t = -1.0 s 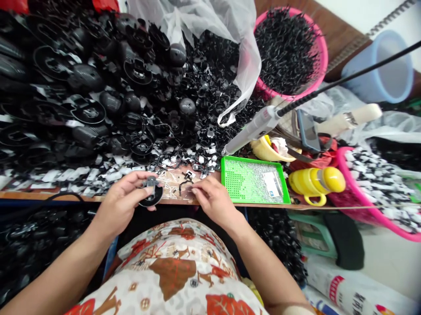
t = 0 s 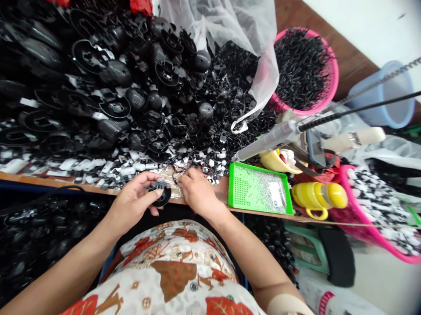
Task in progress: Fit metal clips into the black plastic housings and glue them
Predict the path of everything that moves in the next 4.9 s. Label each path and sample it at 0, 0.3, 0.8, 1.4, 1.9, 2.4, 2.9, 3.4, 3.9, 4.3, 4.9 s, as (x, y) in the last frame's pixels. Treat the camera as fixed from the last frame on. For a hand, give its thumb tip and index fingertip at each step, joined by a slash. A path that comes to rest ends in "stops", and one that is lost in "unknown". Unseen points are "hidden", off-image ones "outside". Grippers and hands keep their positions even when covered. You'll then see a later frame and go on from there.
round black plastic housing: (159, 192) (155, 190) (162, 196) (168, 194) (175, 198) (176, 189) (171, 193) (172, 203) (175, 207) (174, 193) (181, 197)
left hand: (166, 189)/(163, 181) (161, 186)/(159, 178) (168, 194)/(166, 186) (178, 193)/(173, 184) (182, 199)/(181, 189) (181, 189)/(180, 178) (174, 193)/(173, 182) (182, 198)/(178, 191) (175, 196)/(176, 199) (173, 181)/(173, 179) (182, 190)/(183, 186)
right hand: (184, 183)/(181, 184) (179, 183)/(180, 182) (176, 182)/(178, 180) (179, 196)/(169, 186) (205, 189)/(201, 187) (188, 186)/(193, 183) (178, 177)/(185, 180) (181, 189)/(187, 196) (181, 193)/(190, 202) (197, 198)/(195, 195) (213, 167)/(213, 170)

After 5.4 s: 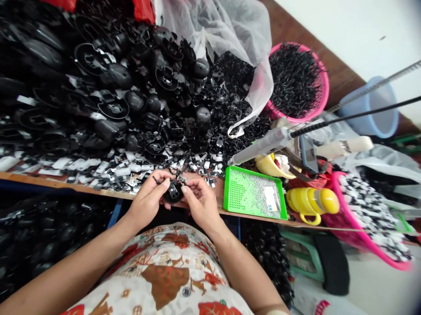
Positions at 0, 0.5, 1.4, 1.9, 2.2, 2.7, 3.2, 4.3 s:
round black plastic housing: (174, 191) (178, 194) (171, 200) (168, 203) (159, 198) (161, 200) (160, 200) (163, 194)
right hand: (184, 187)/(185, 186) (190, 187)/(190, 192) (201, 182)/(195, 177) (219, 141)/(217, 130) (220, 150)/(216, 138) (215, 155)/(217, 132) (219, 160)/(213, 157) (187, 185)/(188, 176)

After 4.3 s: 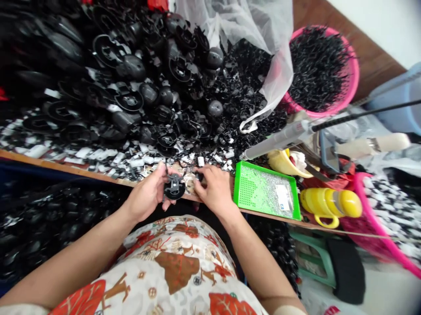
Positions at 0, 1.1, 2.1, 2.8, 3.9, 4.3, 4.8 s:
round black plastic housing: (174, 186) (177, 185) (187, 202) (189, 179) (199, 184) stops
gray corded electric screwdriver: (279, 140) (279, 140) (279, 140) (278, 140) (282, 164) (273, 161) (262, 164)
left hand: (165, 162)/(179, 175) (179, 191)/(183, 175) (191, 210)/(192, 200) (193, 179)/(185, 167) (208, 182)/(199, 176) stops
right hand: (197, 179)/(198, 170) (205, 189)/(202, 188) (198, 204)/(197, 207) (257, 149)/(263, 136) (245, 163)/(245, 149) (238, 159)/(240, 150) (220, 167)/(222, 163)

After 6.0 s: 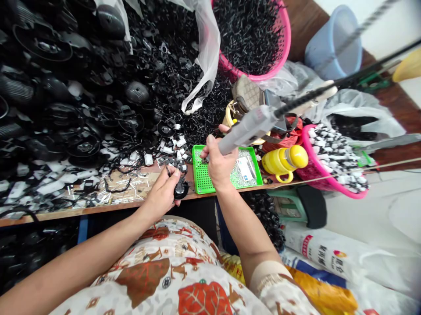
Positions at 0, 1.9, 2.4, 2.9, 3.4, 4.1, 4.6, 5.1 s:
gray corded electric screwdriver: (242, 133) (230, 133) (257, 140) (225, 148) (201, 148) (229, 138) (233, 136) (228, 133)
left hand: (180, 171)/(179, 176) (193, 191)/(183, 178) (193, 188)/(183, 177) (192, 188)/(184, 175) (39, 276)/(50, 252) (129, 228)/(131, 221) (182, 183)/(183, 170) (171, 182)/(172, 186)
right hand: (209, 135)/(219, 126) (205, 134)/(213, 135) (216, 139)/(224, 125) (184, 153)/(194, 149) (165, 157)/(179, 140) (197, 138)/(210, 129) (202, 139)/(209, 127) (197, 138)/(211, 126)

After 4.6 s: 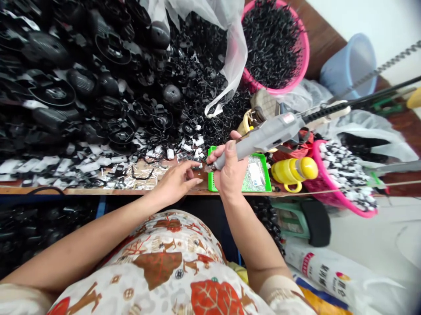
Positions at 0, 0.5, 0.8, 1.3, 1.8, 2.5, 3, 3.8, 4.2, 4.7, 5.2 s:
gray corded electric screwdriver: (259, 140) (252, 138) (244, 132) (244, 132) (242, 121) stops
small white and black clip: hidden hidden hidden hidden hidden hidden (148, 165) (167, 169) (172, 178) (165, 172) (171, 174)
left hand: (200, 179)/(200, 168) (190, 177)/(189, 181) (189, 182)/(187, 187) (189, 182)/(186, 187) (190, 183)/(187, 187) (122, 167)/(123, 166) (146, 160)/(147, 158) (164, 164)/(162, 156) (176, 182)/(178, 171) (170, 177)/(169, 170) (172, 181)/(172, 172)
right hand: (231, 140)/(234, 131) (223, 139)/(234, 130) (217, 140)/(230, 130) (214, 143)/(227, 136) (224, 150)/(242, 139) (180, 173)/(178, 170) (171, 173)/(176, 168) (175, 171)/(177, 172) (176, 172)/(177, 172) (173, 174)/(172, 175) (179, 172)/(177, 176)

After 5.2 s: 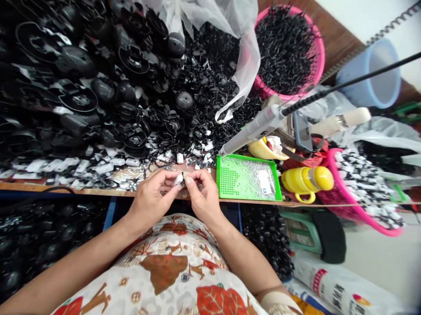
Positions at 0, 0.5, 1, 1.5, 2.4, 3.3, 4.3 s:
small white and black clip: (180, 179) (176, 184) (166, 171) (192, 173) hidden hidden hidden
round black plastic housing: hidden hidden hidden hidden (147, 199) (155, 189) (157, 193)
left hand: (181, 186)/(181, 177) (179, 190)/(181, 181) (163, 170)/(163, 161) (176, 189)/(192, 180) (150, 197)/(152, 187) (160, 183)/(154, 174) (166, 191)/(156, 184)
right hand: (188, 177)/(186, 182) (183, 183)/(176, 183) (176, 157)/(178, 149) (198, 167)/(191, 172) (177, 174)/(173, 171) (188, 179)/(186, 179) (167, 183)/(161, 179)

